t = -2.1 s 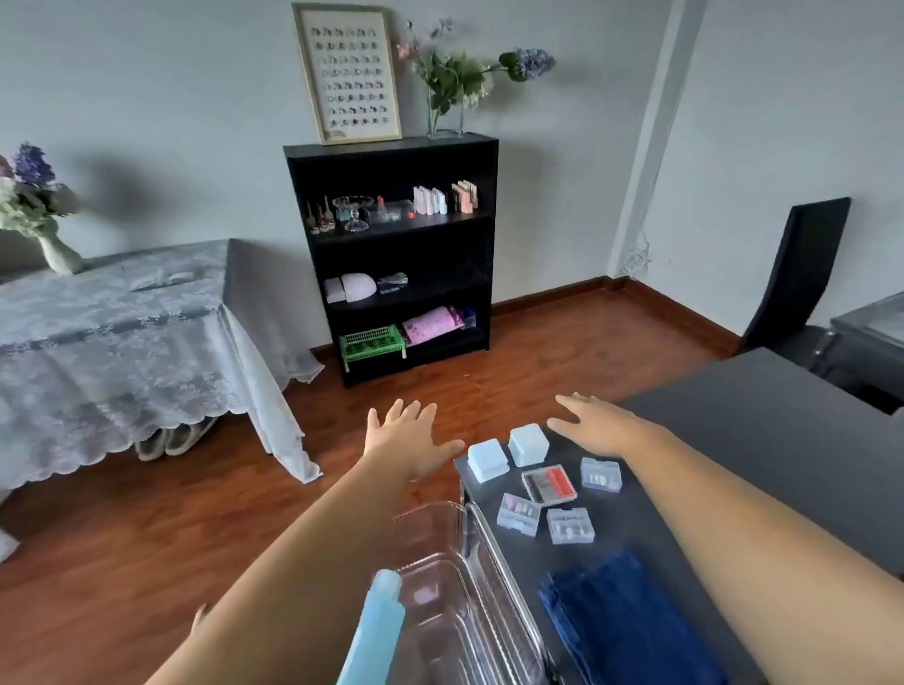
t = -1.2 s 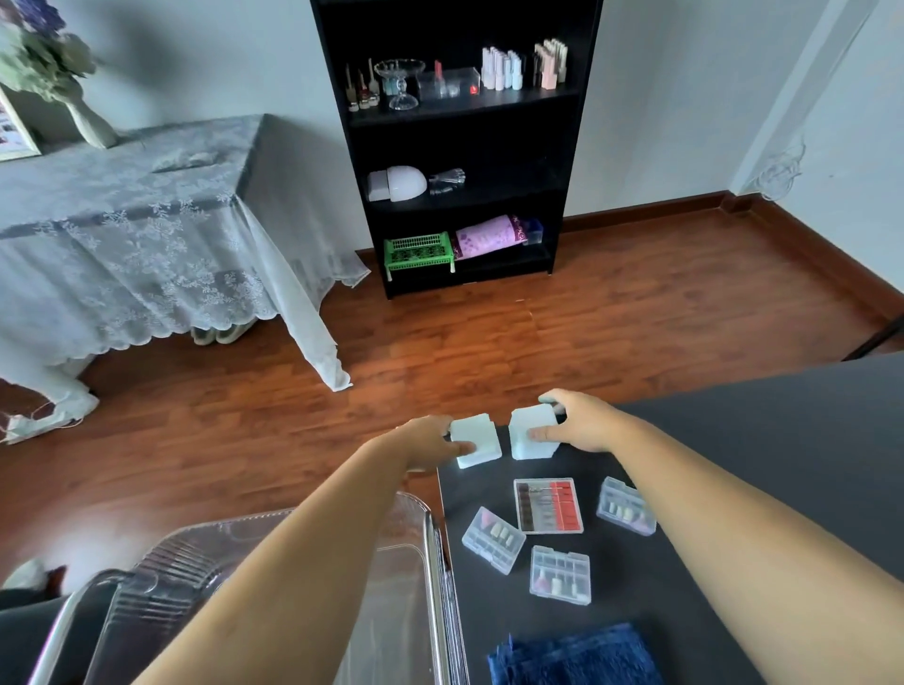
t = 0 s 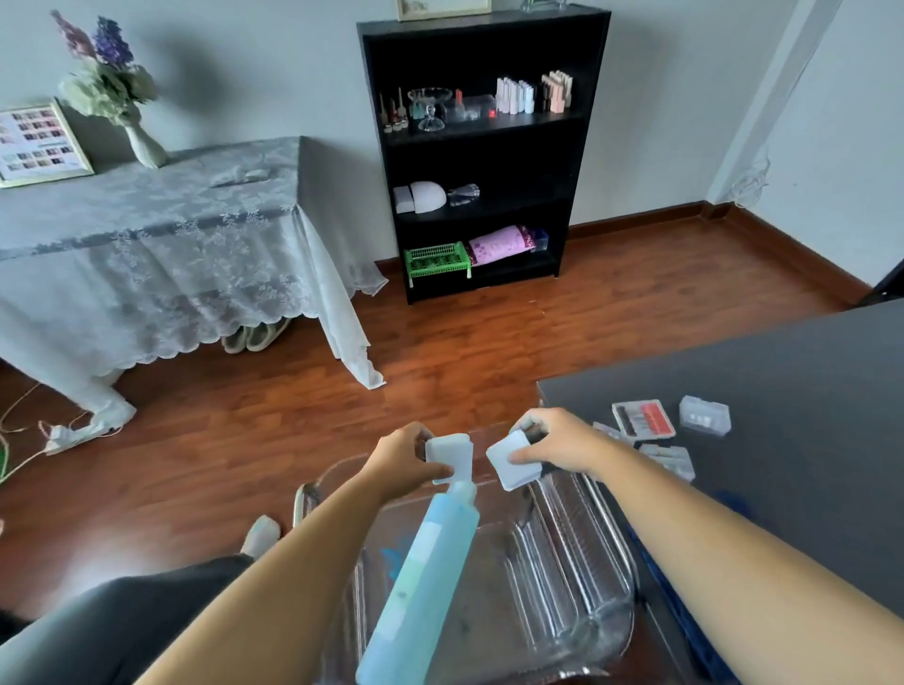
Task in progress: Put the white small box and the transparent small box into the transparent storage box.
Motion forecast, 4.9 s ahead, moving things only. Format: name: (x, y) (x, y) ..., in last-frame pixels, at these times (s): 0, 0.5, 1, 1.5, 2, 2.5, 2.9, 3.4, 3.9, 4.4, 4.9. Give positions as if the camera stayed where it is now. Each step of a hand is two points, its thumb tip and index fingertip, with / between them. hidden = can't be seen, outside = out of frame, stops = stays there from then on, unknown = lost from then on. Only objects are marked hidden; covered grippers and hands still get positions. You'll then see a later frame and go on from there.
small white square box: (449, 456) (436, 488) (439, 479) (433, 484) (439, 478) (526, 526) (529, 536) (518, 535) (524, 521) stops
small white square box: (513, 460) (510, 488) stops
left hand: (450, 470)/(434, 448) (442, 506)/(424, 486) (445, 496)/(427, 478) (439, 502)/(421, 482) (445, 495)/(426, 475) (531, 538)/(506, 520) (537, 547)/(509, 532) (530, 551)/(497, 528) (531, 532)/(504, 516) (523, 520)/(496, 497) (576, 414)/(568, 385)
right hand: (509, 459)/(513, 441) (514, 483)/(514, 469) (518, 486)/(523, 459) (521, 501)/(513, 482) (499, 467)/(495, 444) (567, 471)/(558, 427) (568, 469)/(558, 427) (569, 468)/(557, 429) (568, 467)/(555, 431) (564, 469)/(554, 427) (670, 405)/(659, 382)

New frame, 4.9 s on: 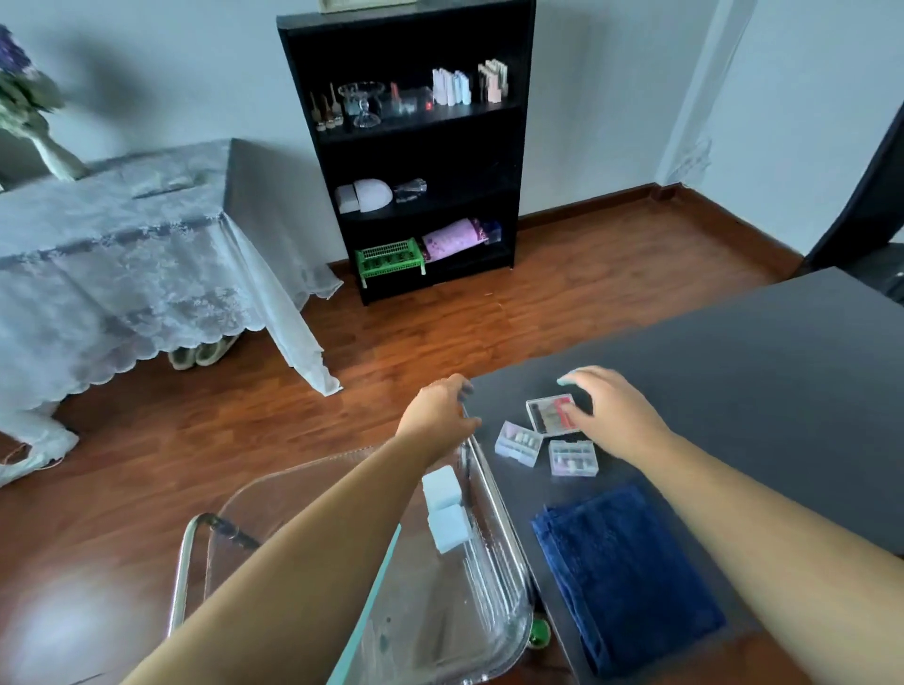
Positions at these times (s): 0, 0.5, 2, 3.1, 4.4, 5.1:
flat clear case with red insert: (554, 414) (548, 415) (450, 576) (450, 578) (465, 572) (465, 572)
small clear plastic box: (518, 443) (521, 444) (347, 562) (352, 584) (458, 576) (466, 565)
left hand: (478, 417)/(471, 389) (509, 452)/(513, 428) (343, 578)/(346, 542) (358, 603)/(350, 560) (460, 603)/(440, 561) (462, 583)/(432, 551)
right hand: (566, 402)/(558, 378) (557, 432)/(540, 388) (466, 598)/(450, 553) (450, 550)/(441, 534) (473, 482)/(463, 427) (469, 484)/(465, 428)

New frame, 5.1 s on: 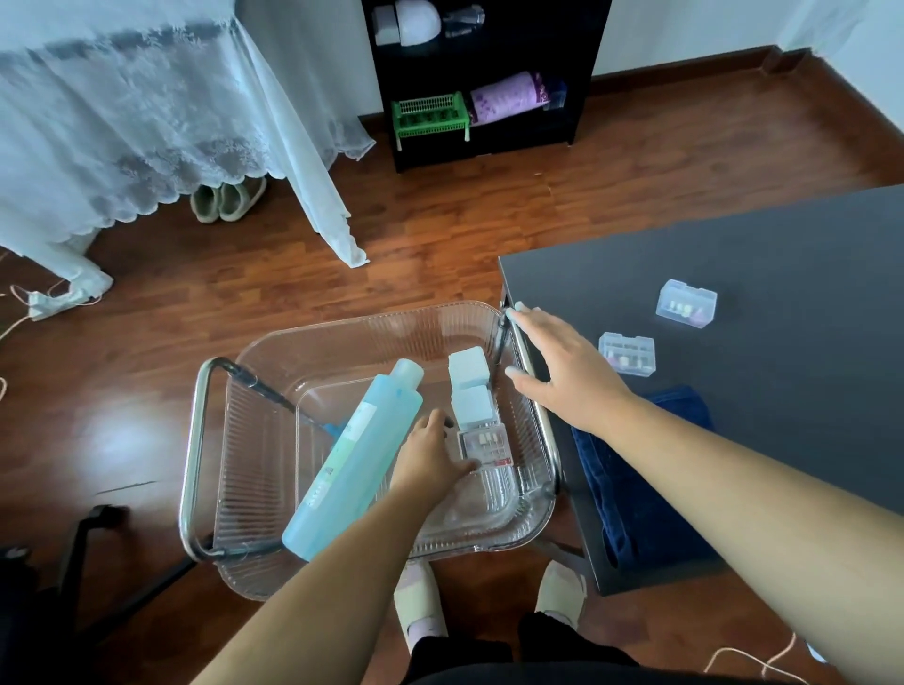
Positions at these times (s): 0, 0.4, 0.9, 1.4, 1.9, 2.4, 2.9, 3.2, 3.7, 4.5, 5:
small clear plastic box: (627, 353) (627, 353) (627, 353) (607, 325) (389, 364) (381, 476) (389, 492) (386, 488) (434, 472) (469, 502) (492, 489)
small clear plastic box: (686, 304) (686, 304) (682, 304) (677, 287) (486, 330) (472, 480) (484, 497) (481, 499) (485, 497) (485, 497) hidden
left hand: (482, 461)/(454, 427) (481, 349)/(465, 330) (619, 377)/(612, 321) (603, 343)/(595, 304) (397, 387)/(386, 346) (386, 494)/(381, 449) (394, 510)/(385, 467) (390, 505)/(383, 463) (436, 493)/(427, 452) (470, 512)/(442, 479) (487, 498)/(466, 489)
right hand: (507, 365)/(510, 304) (592, 312)/(601, 277) (689, 311)/(692, 270) (683, 299)/(687, 265) (485, 352)/(483, 306) (482, 493)/(477, 481) (495, 502)/(482, 485) (496, 488)/(478, 476) (501, 381)/(495, 326) (518, 384)/(503, 324) (520, 384)/(503, 329)

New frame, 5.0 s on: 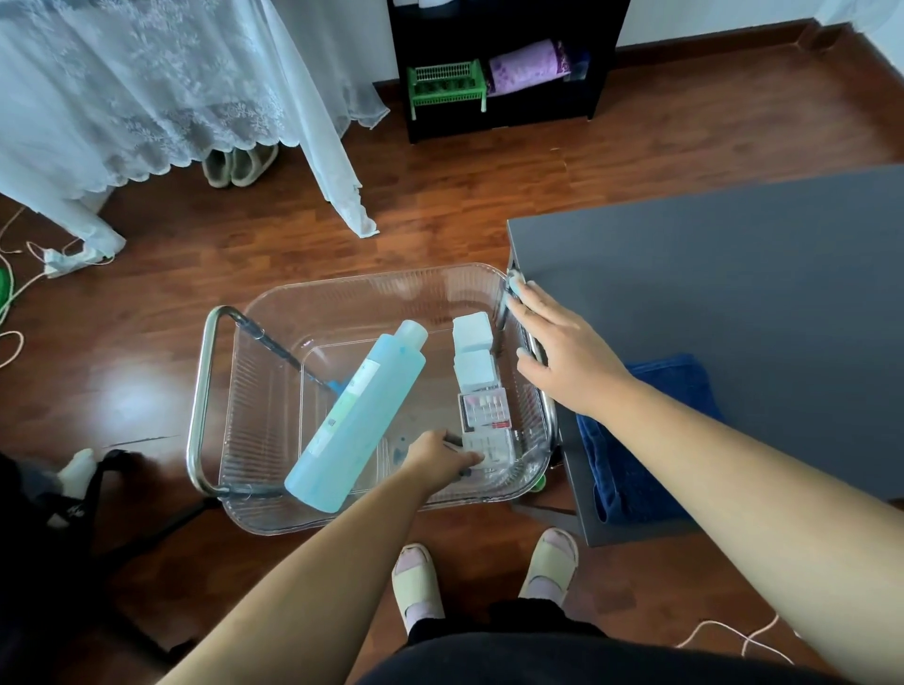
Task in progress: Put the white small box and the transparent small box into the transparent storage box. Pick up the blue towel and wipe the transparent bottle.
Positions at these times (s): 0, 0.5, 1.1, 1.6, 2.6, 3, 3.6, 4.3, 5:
translucent bottle of blue liquid: (357, 418) (357, 418) (355, 418) (346, 395) (323, 374) stops
dark blue towel: (643, 452) (643, 452) (643, 452) (643, 452) (643, 452) (643, 452) (655, 450) (693, 336) (371, 358)
left hand: (483, 457)/(463, 448) (456, 434)/(441, 422) (374, 385)/(349, 357) (366, 363)/(344, 335) (313, 380)/(259, 305) (467, 290)/(471, 197) (611, 430)/(619, 363) (611, 314)/(604, 305) (315, 357)/(294, 341)
right hand: (521, 344)/(507, 289) (514, 342)/(500, 295) (399, 373)/(417, 367) (374, 353)/(392, 334) (365, 350)/(355, 294) (531, 297)/(537, 249) (670, 437)/(696, 372) (721, 286)/(749, 291) (399, 285)/(378, 274)

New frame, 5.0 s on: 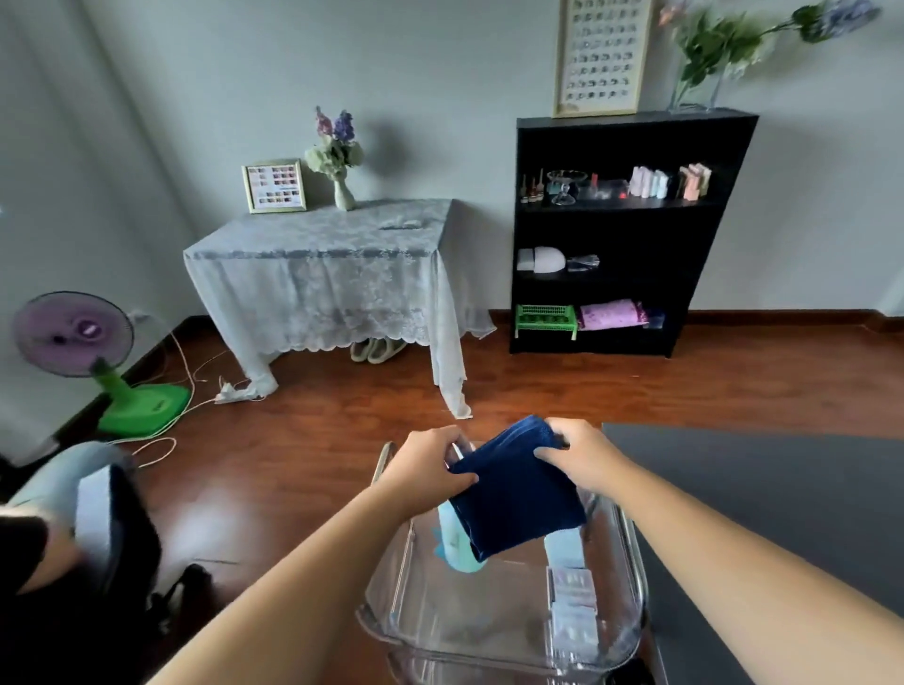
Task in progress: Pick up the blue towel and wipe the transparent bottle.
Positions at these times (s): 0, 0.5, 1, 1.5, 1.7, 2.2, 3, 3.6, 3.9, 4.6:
translucent bottle of blue liquid: (456, 537) (456, 537) (455, 491) (454, 495) (456, 492) (449, 488) (459, 490) stops
dark blue towel: (516, 487) (475, 493) (473, 506) (477, 500) (468, 497) (463, 494) (474, 491) (476, 491) (481, 491) (485, 495)
left hand: (475, 480)/(468, 466) (453, 492)/(439, 452) (471, 475)/(469, 442) (466, 467)/(465, 437) (468, 468)/(469, 437) (464, 462)/(458, 429) (479, 460)/(452, 440) (480, 465)/(454, 444) (461, 471)/(470, 434) (471, 471)/(468, 430)
right hand: (534, 446)/(522, 436) (494, 448)/(495, 458) (487, 460)/(477, 456) (462, 477)/(469, 430) (444, 502)/(481, 437) (438, 498)/(468, 426) (454, 497)/(473, 428) (455, 503)/(475, 429) stops

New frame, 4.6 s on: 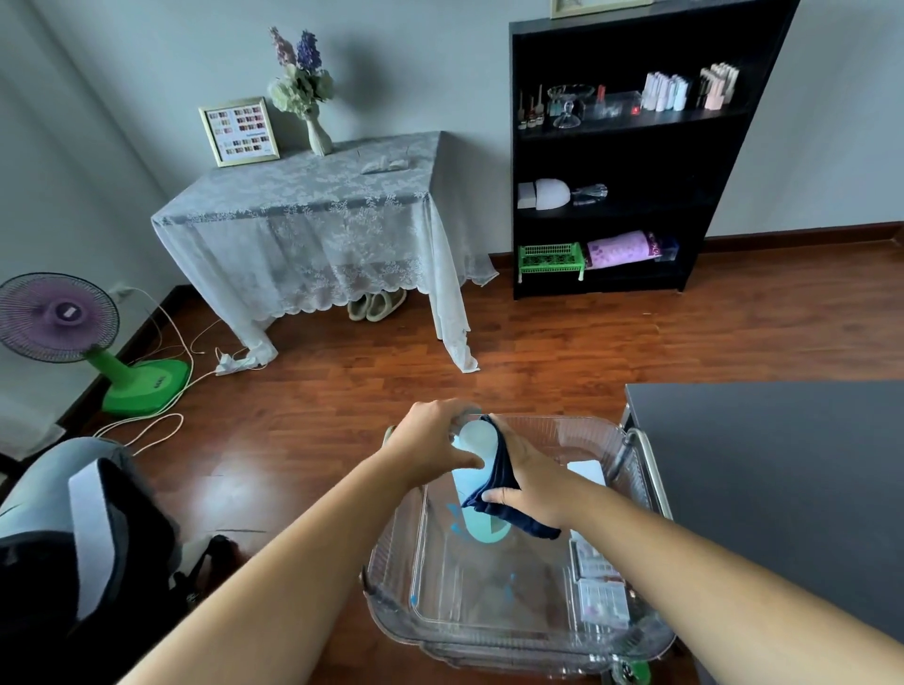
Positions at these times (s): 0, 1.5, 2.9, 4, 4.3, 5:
translucent bottle of blue liquid: (479, 477) (474, 478) (472, 486) (467, 457) (478, 440) (472, 441)
dark blue towel: (504, 487) (503, 484) (506, 495) (484, 493) (478, 447) (470, 430)
left hand: (487, 463)/(480, 414) (486, 458)/(473, 422) (484, 460)/(472, 418) (477, 443)/(453, 415) (461, 389)/(478, 389) (445, 373)/(456, 347)
right hand: (478, 494)/(486, 410) (479, 495)/(474, 410) (491, 487)/(490, 414) (471, 482)/(497, 420) (469, 424)/(503, 361) (455, 430)/(462, 355)

